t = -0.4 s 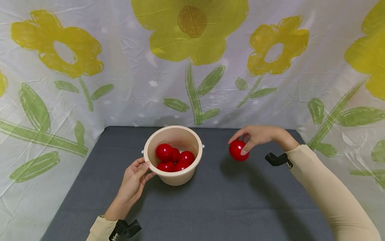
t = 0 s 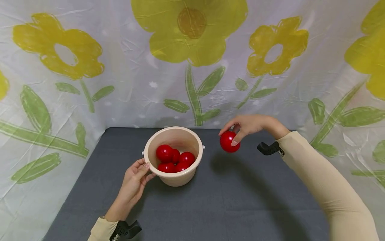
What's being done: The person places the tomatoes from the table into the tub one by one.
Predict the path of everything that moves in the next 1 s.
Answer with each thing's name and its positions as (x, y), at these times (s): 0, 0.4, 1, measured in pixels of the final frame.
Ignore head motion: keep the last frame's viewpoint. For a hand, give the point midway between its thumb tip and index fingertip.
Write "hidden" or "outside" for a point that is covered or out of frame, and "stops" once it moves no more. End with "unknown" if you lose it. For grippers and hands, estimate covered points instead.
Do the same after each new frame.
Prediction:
red ball-shaped tomato: (229, 141) (218, 133) (198, 128)
right hand: (222, 139) (210, 130) (190, 126)

